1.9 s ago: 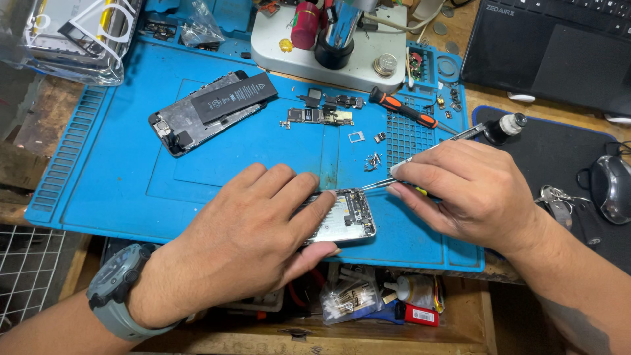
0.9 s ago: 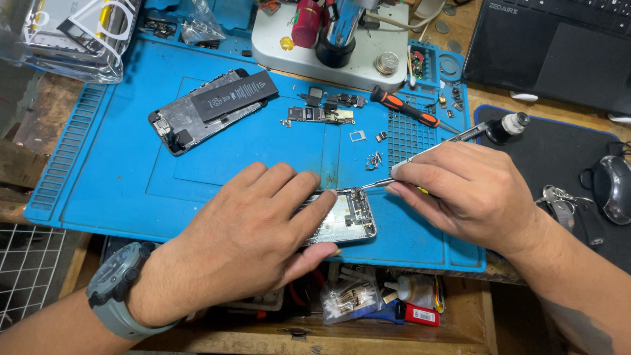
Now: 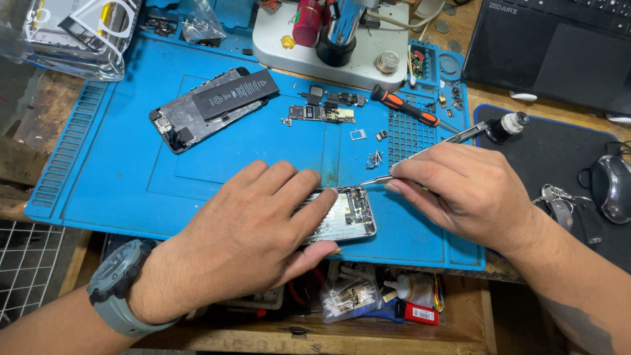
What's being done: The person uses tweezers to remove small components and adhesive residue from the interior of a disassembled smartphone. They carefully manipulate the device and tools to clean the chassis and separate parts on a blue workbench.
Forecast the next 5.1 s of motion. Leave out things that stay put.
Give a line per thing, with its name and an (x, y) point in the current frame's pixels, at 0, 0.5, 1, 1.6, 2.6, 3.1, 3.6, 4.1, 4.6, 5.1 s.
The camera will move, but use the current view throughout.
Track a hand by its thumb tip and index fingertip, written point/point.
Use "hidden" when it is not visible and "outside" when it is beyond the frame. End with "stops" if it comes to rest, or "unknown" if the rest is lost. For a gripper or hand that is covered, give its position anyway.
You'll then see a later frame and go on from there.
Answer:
silver smartphone chassis: (333, 216) (332, 217) (332, 217) (332, 218) (327, 212) (322, 204) (323, 203) (324, 202) (325, 217) (337, 215)
curved metal tweezers: (386, 178) (387, 178) (386, 177) (388, 176) (392, 181) (391, 197) (378, 188) (420, 167) (465, 145) (505, 186)
left hand: (331, 251)/(328, 194) (329, 250)/(328, 196) (330, 250)/(328, 195) (330, 251)/(327, 197) (332, 244)/(313, 191) (325, 236)/(316, 179) (321, 236)/(319, 185) (322, 234)/(320, 181) (320, 245)/(329, 199) (337, 252)/(327, 216)
right hand: (392, 187)/(398, 172) (391, 186)/(397, 171) (388, 188)/(397, 173) (394, 185)/(401, 169) (400, 188)/(403, 170) (401, 203)/(398, 187) (404, 196)/(391, 183) (478, 133)/(486, 118) (488, 182)/(455, 118) (468, 201)/(434, 182)

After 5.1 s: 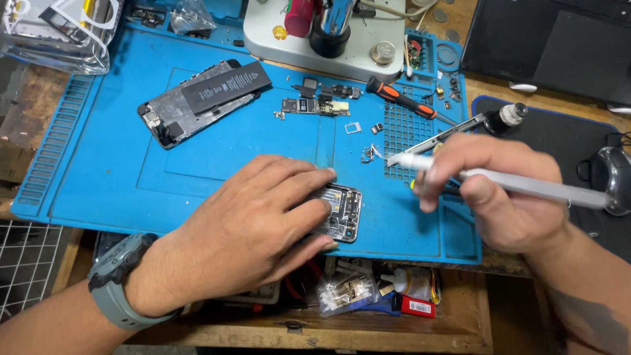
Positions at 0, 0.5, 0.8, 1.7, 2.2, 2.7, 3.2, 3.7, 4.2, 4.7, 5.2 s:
curved metal tweezers: (498, 178) (455, 219) (445, 220) (441, 212) (437, 199) (447, 218) (459, 204) (450, 197) (431, 215) (427, 218) (447, 231)
left hand: (330, 246)/(320, 210) (328, 244)/(324, 214) (327, 247)/(330, 211) (327, 247)/(329, 212) (328, 245)/(330, 213) (328, 247)/(326, 215) (327, 246)/(321, 188) (332, 250)/(318, 192) (332, 257)/(320, 189) (329, 255)/(315, 190) (330, 254)/(324, 195)
right hand: (462, 193)/(428, 176) (426, 241)/(402, 221) (407, 241)/(395, 222) (406, 239)/(392, 219) (402, 222)/(387, 210) (401, 237)/(393, 222) (427, 232)/(408, 197) (420, 200)/(400, 192) (401, 221)/(385, 203) (394, 228)/(380, 205) (405, 227)/(388, 206)

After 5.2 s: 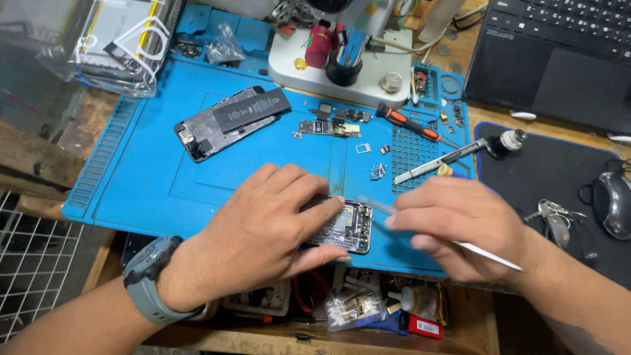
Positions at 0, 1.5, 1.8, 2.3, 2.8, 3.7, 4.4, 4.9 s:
curved metal tweezers: (454, 240) (439, 208) (437, 208) (456, 202) (474, 210) (454, 220) (461, 194) (438, 231)
left hand: (343, 259)/(338, 203) (343, 261)/(342, 205) (342, 262)/(341, 206) (341, 262)/(337, 207) (347, 260)/(340, 203) (340, 259)/(338, 206) (341, 255)/(335, 192) (340, 253)/(317, 211)
right hand: (414, 235)/(398, 214) (416, 216)/(402, 203) (417, 214)/(401, 203) (434, 211)/(413, 199) (452, 216)/(428, 207) (423, 221)/(411, 213) (429, 207)/(415, 191) (394, 246)/(399, 210)

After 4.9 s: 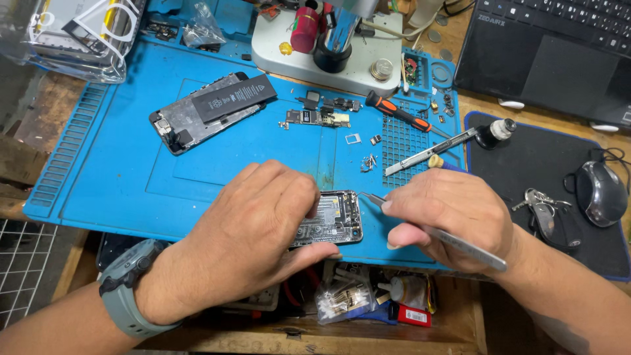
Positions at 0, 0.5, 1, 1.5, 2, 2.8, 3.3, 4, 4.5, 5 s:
silver smartphone chassis: (324, 218) (321, 220) (318, 223) (318, 222) (319, 222) (317, 213) (317, 206) stops
curved metal tweezers: (432, 230) (443, 247) (432, 265) (434, 213) (441, 190) (446, 190) (425, 240) (417, 251) stops
left hand: (330, 254)/(305, 210) (329, 255)/(303, 210) (327, 260)/(304, 212) (327, 257)/(302, 212) (327, 258)/(300, 215) (323, 248)/(302, 201) (330, 242)/(319, 206) (328, 243)/(315, 217) stops
right hand: (386, 245)/(391, 208) (388, 248)/(393, 213) (378, 246)/(388, 216) (393, 226)/(394, 199) (409, 197)/(400, 186) (430, 192)/(408, 186) (389, 228)/(381, 218) (370, 234)/(367, 218) stops

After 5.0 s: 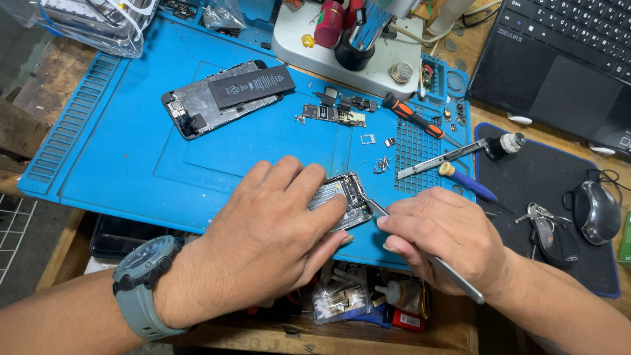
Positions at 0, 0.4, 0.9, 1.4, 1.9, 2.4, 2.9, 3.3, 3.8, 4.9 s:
silver smartphone chassis: (334, 203) (332, 204) (333, 203) (332, 203) (333, 204) (334, 204) (334, 204) (333, 204) (341, 207) (327, 219)
curved metal tweezers: (431, 257) (411, 263) (410, 273) (411, 273) (432, 252) (418, 272) (417, 280) (441, 253) (463, 240) (423, 226)
left hand: (344, 241)/(331, 215) (343, 240)/(328, 216) (344, 239)/(329, 216) (344, 238)/(330, 212) (343, 239)/(329, 215) (345, 240)/(330, 214) (345, 239)/(331, 215) (345, 239)/(330, 213) (340, 244)/(340, 196) (310, 261)/(334, 178)
right hand: (383, 235)/(386, 219) (370, 243)/(376, 222) (367, 246)/(374, 224) (367, 247)/(372, 225) (376, 238)/(376, 221) (371, 247)/(375, 226) (369, 248)/(373, 226) (385, 239)/(386, 216) (403, 232)/(396, 210) (385, 234)/(411, 208)

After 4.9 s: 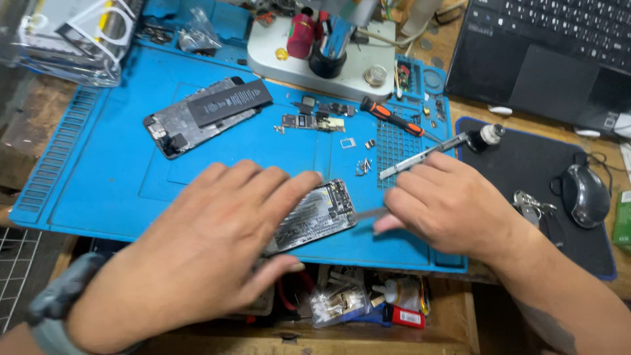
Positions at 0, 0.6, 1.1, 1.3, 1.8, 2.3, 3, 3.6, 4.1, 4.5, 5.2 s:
silver smartphone chassis: (308, 218) (291, 202) (303, 197) (299, 190) (296, 186) (302, 183) stops
curved metal tweezers: (377, 212) (388, 209) (395, 210) (395, 210) (395, 210) (395, 210) (395, 210) hidden hidden hidden hidden
small black screwdriver with yellow cap: (421, 193) (421, 193) (464, 195) (457, 177) (450, 180) (360, 190) (321, 198) (301, 203) (304, 210) stops
left hand: (296, 261)/(310, 178) (291, 243)/(288, 150) (303, 236)/(313, 149) (300, 231)/(312, 139) (300, 231)/(319, 115) (301, 231)/(324, 123) (301, 226)/(319, 117) (300, 225)/(320, 118) (298, 223)/(322, 120) (299, 223)/(324, 121) (302, 226)/(323, 122)
right hand: (373, 229)/(395, 201) (428, 215)/(428, 197) (440, 209)/(444, 184) (450, 190)/(451, 165) (407, 169)/(415, 146) (357, 191)/(373, 165) (338, 195)/(342, 176) (321, 211)/(317, 187) (328, 201)/(314, 181) (320, 197)/(320, 174) (324, 202)/(319, 179)

